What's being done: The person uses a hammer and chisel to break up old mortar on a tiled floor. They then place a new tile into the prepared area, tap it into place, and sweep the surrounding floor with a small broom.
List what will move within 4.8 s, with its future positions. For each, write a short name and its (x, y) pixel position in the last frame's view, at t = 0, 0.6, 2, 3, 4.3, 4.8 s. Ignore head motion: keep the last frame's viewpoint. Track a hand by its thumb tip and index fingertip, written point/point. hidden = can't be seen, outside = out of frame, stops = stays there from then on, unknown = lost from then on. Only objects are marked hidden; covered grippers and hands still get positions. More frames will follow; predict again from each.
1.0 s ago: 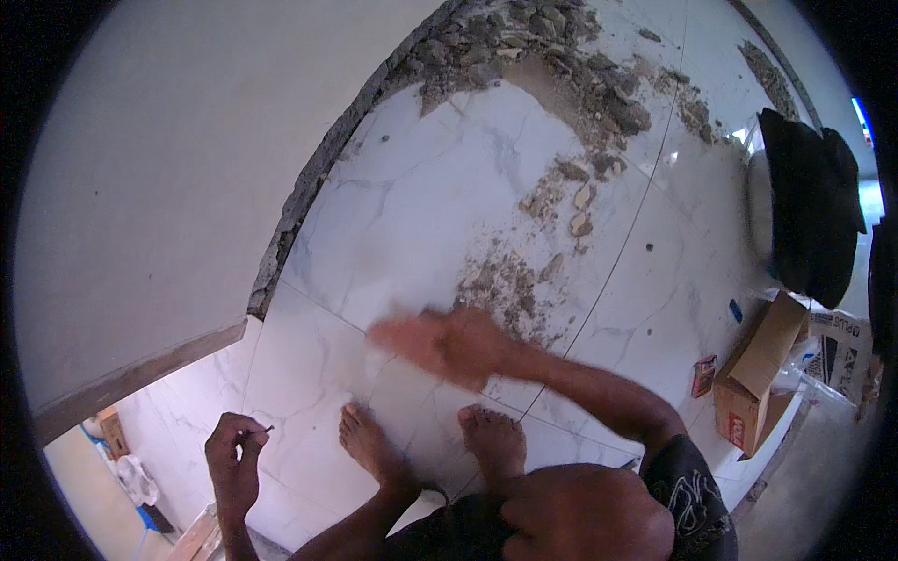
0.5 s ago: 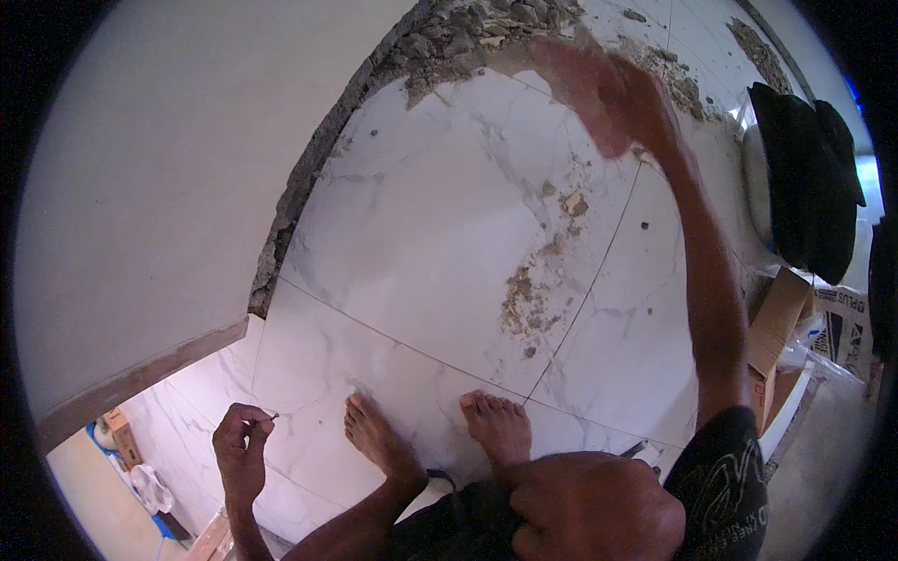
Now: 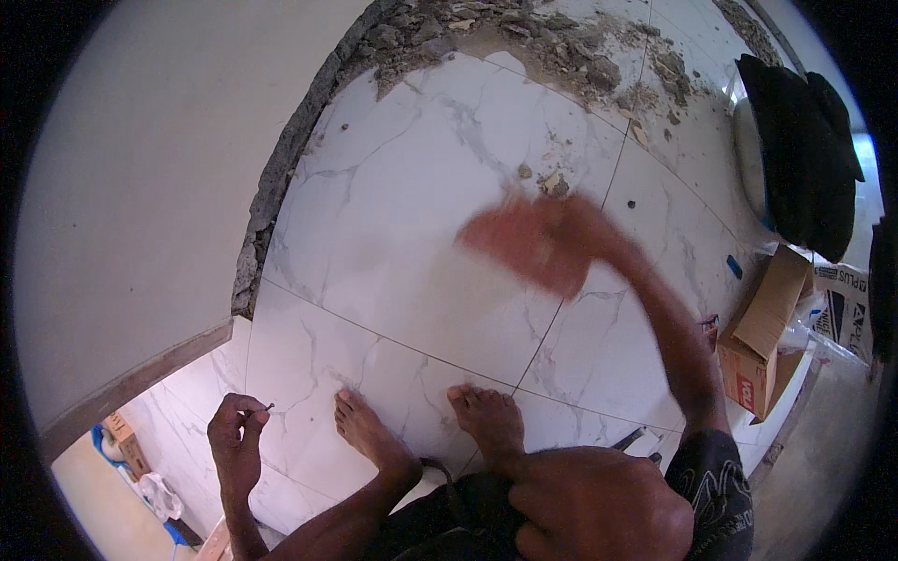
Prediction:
reddish broken tile piece: (522, 243) (534, 336) (624, 314) (640, 142) hidden (549, 76)
small thin cigarette-like stick: (265, 410) (263, 404) (422, 253) hidden hidden hidden
left hand: (263, 411)/(259, 409) (259, 411)/(255, 411) (423, 260)/(421, 259) (320, 352)/(320, 356) (328, 332)/(319, 344) (337, 339)/(339, 340)
right hand: (551, 229)/(547, 215) (563, 319)/(557, 310) (636, 352)/(632, 324) (647, 175)/(637, 141) (729, 78)/(730, 71) (583, 83)/(551, 65)

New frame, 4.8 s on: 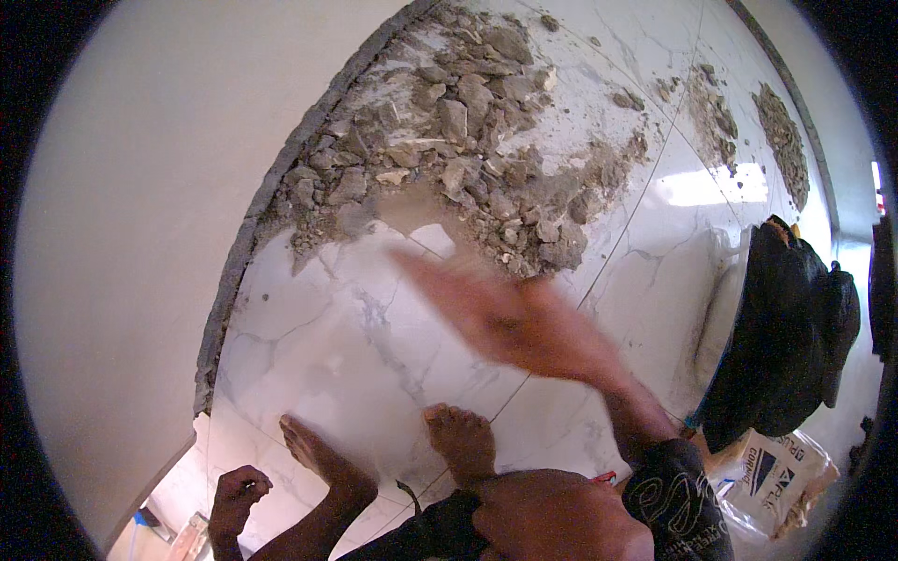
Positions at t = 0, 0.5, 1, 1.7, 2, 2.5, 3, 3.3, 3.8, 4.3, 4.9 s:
reddish broken tile piece: (470, 302) (502, 206) (604, 181) (698, 163) (561, 245) (292, 293) (357, 295) (274, 358) (276, 343) (271, 353) (311, 306)
small thin cigarette-like stick: hidden (255, 479) (254, 477) (252, 473) (251, 472) (259, 492) (255, 500) (260, 494) (263, 489) (252, 452) (266, 353)
pile of broken mortar rubble: (456, 154) (403, 138) (409, 128) (409, 128) (409, 128) (395, 135) (429, 122) stops
left hand: (268, 487)/(270, 486) (266, 485)/(266, 483) (258, 482)/(257, 481) (258, 479)/(256, 480) (258, 479)/(259, 478) (269, 497)/(268, 495) (263, 504)/(263, 503) (266, 499)/(268, 499) (267, 494)/(270, 494) (254, 460)/(257, 457) (271, 358)/(268, 352)
right hand: (508, 320)/(482, 278) (531, 200)/(529, 184) (604, 211)/(602, 192) (657, 208)/(660, 202) (554, 267)/(558, 265) (283, 267)/(301, 260) (363, 298)/(341, 277) (276, 358)/(276, 343) (277, 326)/(281, 315) (260, 327)/(265, 315) (355, 335)/(320, 308)

